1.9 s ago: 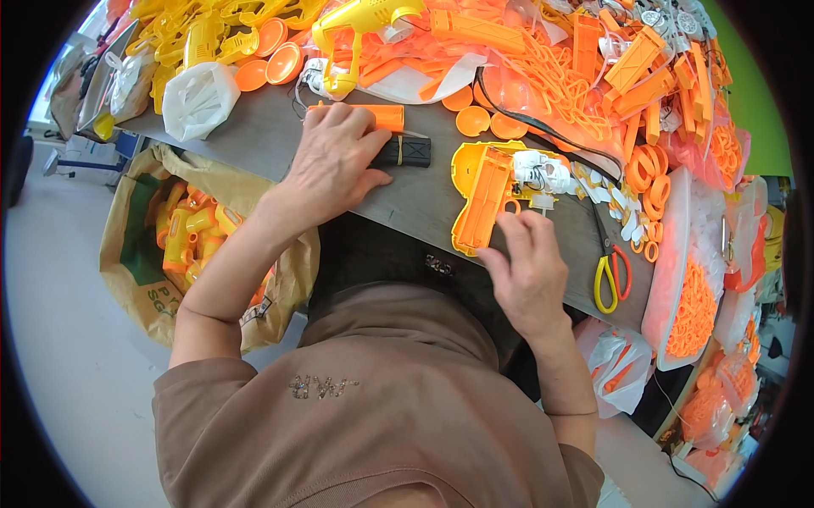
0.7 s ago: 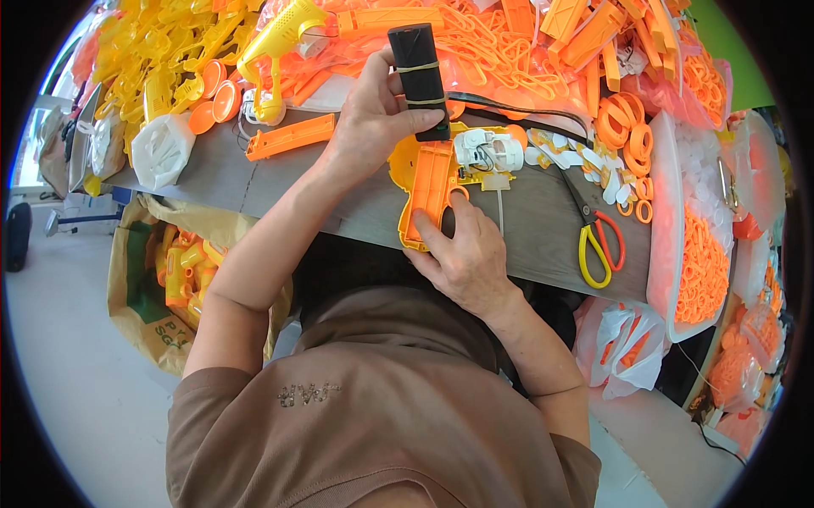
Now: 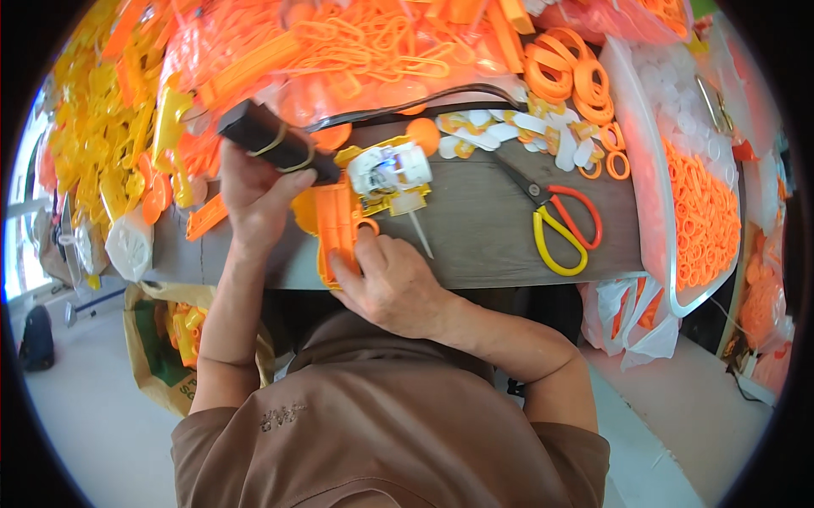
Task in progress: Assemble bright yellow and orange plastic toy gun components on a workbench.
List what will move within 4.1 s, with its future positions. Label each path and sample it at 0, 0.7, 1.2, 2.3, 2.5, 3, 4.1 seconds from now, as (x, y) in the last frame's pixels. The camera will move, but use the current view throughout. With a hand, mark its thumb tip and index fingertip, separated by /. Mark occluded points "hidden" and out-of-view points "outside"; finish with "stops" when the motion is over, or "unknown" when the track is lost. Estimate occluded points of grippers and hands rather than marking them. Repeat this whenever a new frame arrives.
black battery pack with rubber bands: (280, 144) (226, 180) (236, 230) (229, 243) stops
yellow toy gun body with orange battery holder and motor: (354, 206) (352, 198) (352, 197) (343, 235) (343, 235) (343, 235) (340, 247)
yellow toy gun cover shell: (172, 130) (172, 130) (172, 130) (122, 133) (303, 194) (362, 175) (363, 189)
left hand: (311, 178)/(269, 123) (245, 213)/(230, 155) (261, 232)/(246, 207) (141, 157)/(127, 130) (301, 244)/(269, 168) (350, 212)/(336, 146) (351, 227)/(337, 164)
right hand: (345, 283)/(340, 250) (345, 285)/(341, 245) (365, 274)/(353, 237) (384, 248)/(383, 225) (433, 233)/(431, 209) (460, 188)/(467, 157) (399, 205)/(425, 155)

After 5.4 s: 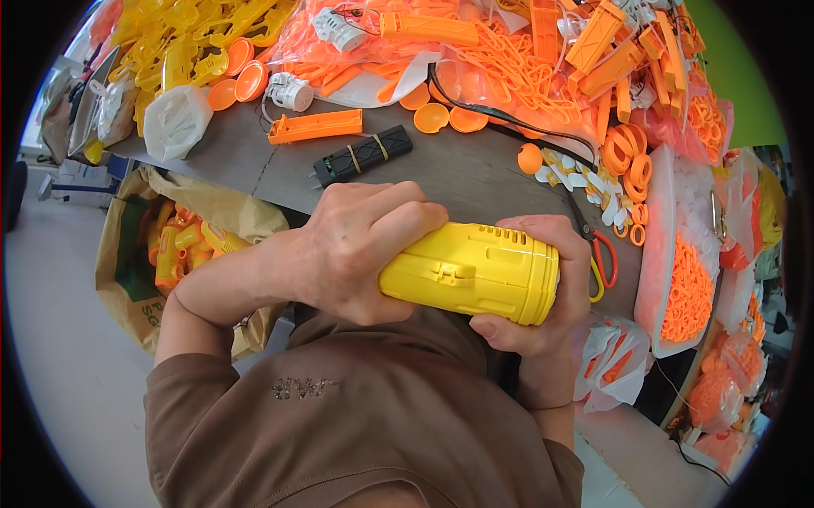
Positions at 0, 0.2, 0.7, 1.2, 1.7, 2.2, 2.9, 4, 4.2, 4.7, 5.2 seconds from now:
yellow toy gun body with orange battery holder and motor: (466, 292) (472, 269) (458, 238) (461, 245) (448, 273) (437, 319) (435, 358) (436, 341) (441, 318) (473, 234) (471, 239)
yellow toy gun cover shell: (471, 258) (485, 237) (485, 209) (488, 215) (470, 239) (455, 288) (422, 386) (425, 372) (435, 349) (468, 271) (466, 275)
left hand: (408, 277)/(440, 220) (439, 275)/(460, 173) (407, 144)/(433, 134) (383, 146)/(438, 131) (436, 290)/(429, 172) (405, 286)/(456, 225) (389, 376)/(425, 337) (400, 371)/(451, 313) (404, 352)/(460, 278) (435, 282)/(490, 191) (433, 285)/(487, 193)
right hand: (459, 321)/(525, 226) (467, 301)/(546, 211) (447, 281)/(563, 201) (457, 293)/(562, 211) (432, 315)/(554, 225) (451, 399)/(514, 255) (471, 374)/(454, 360) (475, 356)/(458, 343) (514, 355)/(523, 304) (499, 280)/(526, 281) (496, 285)/(523, 295)

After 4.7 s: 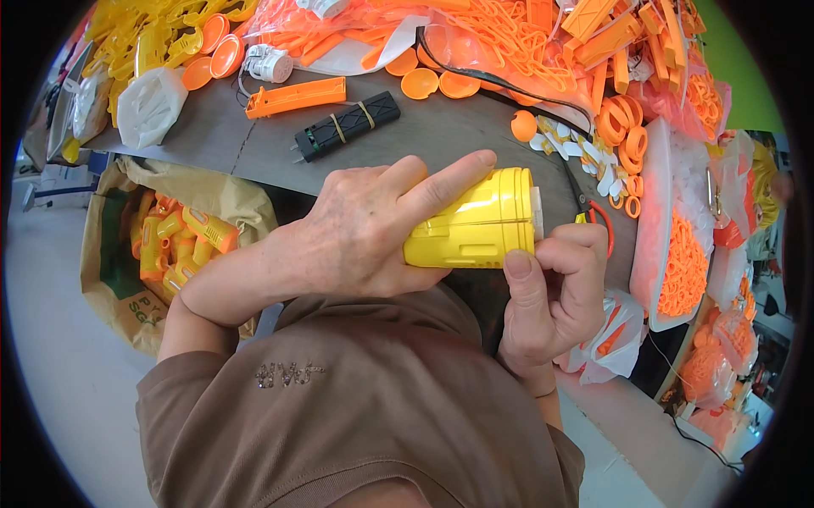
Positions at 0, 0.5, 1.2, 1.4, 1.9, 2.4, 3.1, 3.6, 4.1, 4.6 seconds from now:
yellow toy gun body with orange battery holder and motor: (473, 203) (472, 209) (473, 213) (463, 251) (375, 157) (386, 163) (368, 167) (371, 167) (362, 162) (334, 170)
yellow toy gun cover shell: (468, 243) (466, 247) (467, 251) (463, 214) (330, 131) (353, 135) (321, 148) (321, 161) (307, 153) (281, 162)
left hand: (430, 256)/(491, 156) (428, 258)/(488, 159) (433, 257)/(481, 159) (436, 249)/(467, 157) (346, 194)/(373, 95) (355, 187)/(381, 110) (328, 200)/(366, 111) (349, 234)/(378, 112) (324, 226)/(381, 117) (273, 238)/(382, 137)
right hand: (502, 253)/(531, 254) (499, 258)/(528, 268) (510, 250)/(584, 212) (465, 231)/(516, 166) (495, 195)/(516, 63) (422, 168)/(417, 163) (454, 289)/(465, 181) (498, 259)/(460, 181) (435, 286)/(456, 188) (361, 352)/(420, 225)

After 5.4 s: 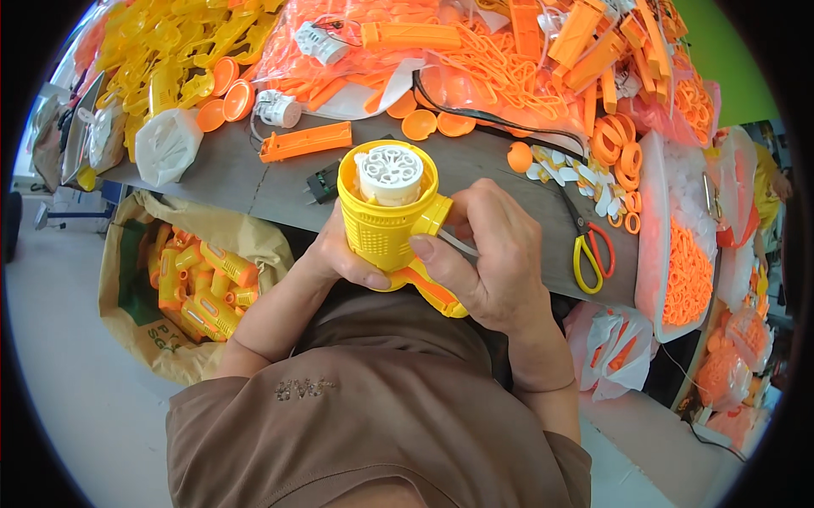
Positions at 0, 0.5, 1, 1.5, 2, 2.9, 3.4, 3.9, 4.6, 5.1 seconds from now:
yellow toy gun body with orange battery holder and motor: (410, 248) (421, 277) (400, 231) (397, 222) (397, 221) (405, 221) (397, 226) (401, 252) (426, 241) (426, 241)
yellow toy gun cover shell: (378, 231) (396, 251) (370, 213) (368, 208) (367, 209) (374, 209) (368, 213) (371, 234) (400, 224) (399, 224)
orange dome cap: (519, 156) (519, 156) (493, 177) (485, 189) (486, 250) (495, 241) (489, 254) (490, 296) (499, 276) (496, 275)
small orange ring: (616, 217) (616, 217) (616, 217) (616, 217) (616, 217) (616, 217) (616, 217) (616, 217) (621, 228) (625, 236)
left hand: (374, 285)/(419, 195) (401, 282)/(431, 211) (377, 207)/(392, 157) (380, 200)/(385, 150) (380, 199)/(382, 152) (372, 179)/(391, 152) (363, 184)/(389, 159) (365, 227)/(395, 173) (411, 217)/(417, 160) (413, 220)/(422, 167)
right hand: (403, 253)/(454, 217) (429, 256)/(450, 240) (498, 189)/(499, 165) (482, 201)/(490, 174) (495, 266)/(488, 235) (473, 266)/(490, 218) (476, 278)/(486, 226) (499, 316)/(469, 260) (612, 219)/(618, 218) (622, 233)/(634, 217)

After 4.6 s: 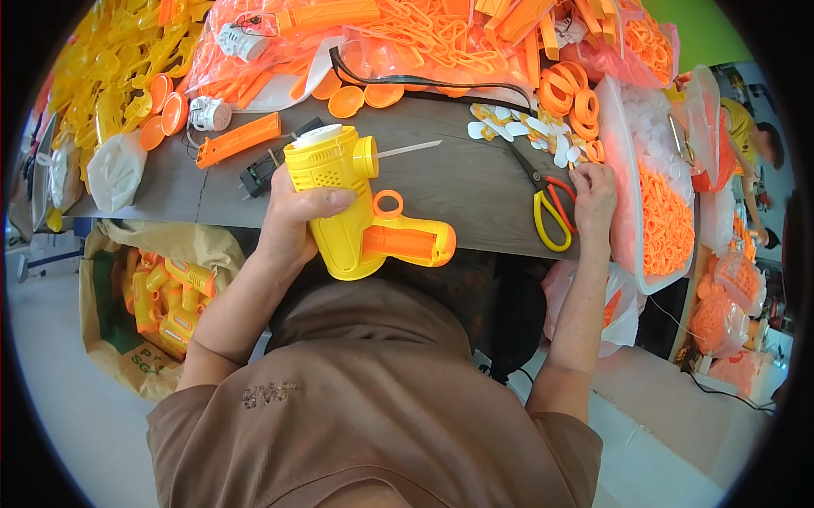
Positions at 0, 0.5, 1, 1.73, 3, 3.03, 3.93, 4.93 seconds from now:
yellow toy gun body with orange battery holder and motor: (364, 218) (363, 219) (369, 232) (377, 243) (381, 262) (381, 262) (391, 275) (389, 318)
yellow toy gun cover shell: (333, 206) (332, 206) (339, 217) (351, 229) (354, 245) (355, 245) (374, 252) (372, 298)
orange dome cap: (446, 244) (442, 244) (441, 264) (431, 268) (432, 296) (432, 296) (423, 320) (426, 354)
small orange ring: (585, 180) (591, 186) (479, 176) (411, 193) (408, 223) (408, 223) (438, 250) (422, 300)
large orange nozzle ring: hidden hidden hidden hidden (560, 87) (560, 86) (391, 208) (381, 262)
left hand: (339, 196)/(347, 137) (342, 199)/(352, 144) (353, 218)/(365, 157) (382, 239)/(366, 170) (376, 261)/(375, 192) (378, 262)/(377, 192) (413, 282)/(417, 216) (395, 322)/(404, 246)
right hand: (575, 172)/(581, 170) (588, 185)/(598, 166) (481, 194)/(487, 126) (415, 213)/(412, 153) (559, 87)/(568, 79) (559, 87)/(568, 79) (418, 231)/(376, 168) (398, 282)/(363, 240)

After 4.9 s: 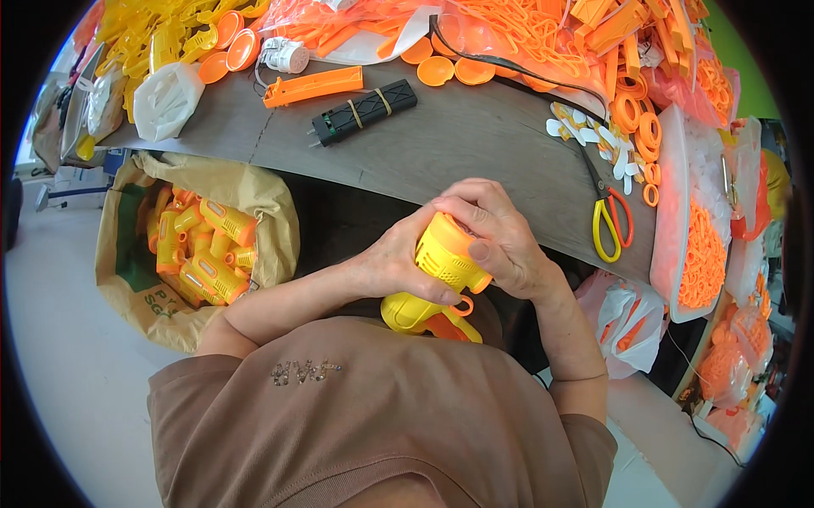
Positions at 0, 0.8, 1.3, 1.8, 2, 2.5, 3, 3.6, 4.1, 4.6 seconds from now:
yellow toy gun body with orange battery holder and motor: (445, 295) (441, 294) (466, 216) (437, 225) (432, 202) (442, 205) (444, 203) (443, 206) (453, 199) (459, 202)
yellow toy gun cover shell: (432, 271) (426, 272) (479, 193) (457, 197) (454, 175) (454, 180) (455, 178) (455, 182) (463, 176) (470, 175)
small orange ring: (482, 282) (479, 268) (526, 234) (496, 244) (486, 223) (493, 217) (495, 216) (495, 218) (504, 209) (502, 209)
large orange nozzle ring: (455, 234) (453, 234) (566, 186) (546, 193) (540, 178) (529, 177) (530, 174) (531, 177) (539, 165) (529, 160)
orange top trim piece: hidden hidden hidden hidden hidden hidden (364, 43) (410, 79) (456, 121) (459, 139)
left hand: (454, 299)/(471, 224) (448, 300)/(459, 204) (442, 221)/(445, 152) (439, 206)/(426, 153) (430, 153)/(423, 126) (389, 52)/(377, 46) (344, 46)/(346, 35) (368, 43)/(362, 38) (452, 131)/(460, 110) (459, 199)/(460, 130)
right hand: (474, 256)/(436, 209) (456, 277)/(475, 235) (571, 190)/(547, 144) (559, 201)/(528, 164) (547, 176)/(523, 152) (533, 169)/(513, 145) (534, 163)/(512, 142) (533, 167)/(514, 144) (535, 160)/(519, 134) (531, 152)/(511, 134)

